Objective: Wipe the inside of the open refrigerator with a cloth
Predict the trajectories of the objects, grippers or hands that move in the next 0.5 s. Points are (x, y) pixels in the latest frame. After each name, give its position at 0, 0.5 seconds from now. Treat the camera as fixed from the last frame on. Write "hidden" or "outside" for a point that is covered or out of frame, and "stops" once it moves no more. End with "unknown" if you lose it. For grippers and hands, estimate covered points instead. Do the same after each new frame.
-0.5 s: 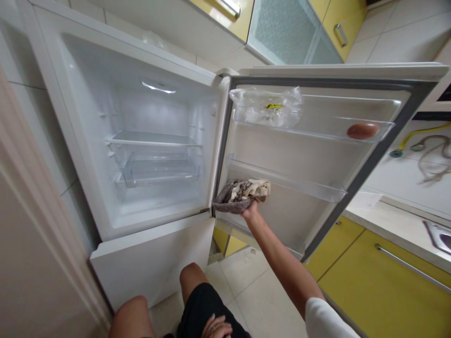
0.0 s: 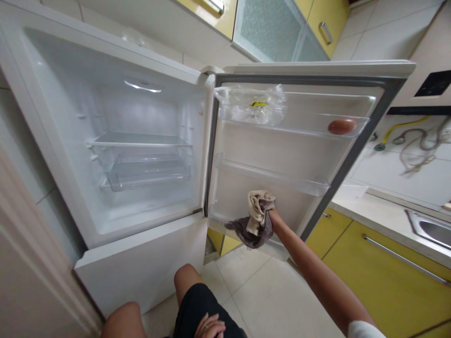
brown and beige cleaning cloth: (240, 211) (249, 228)

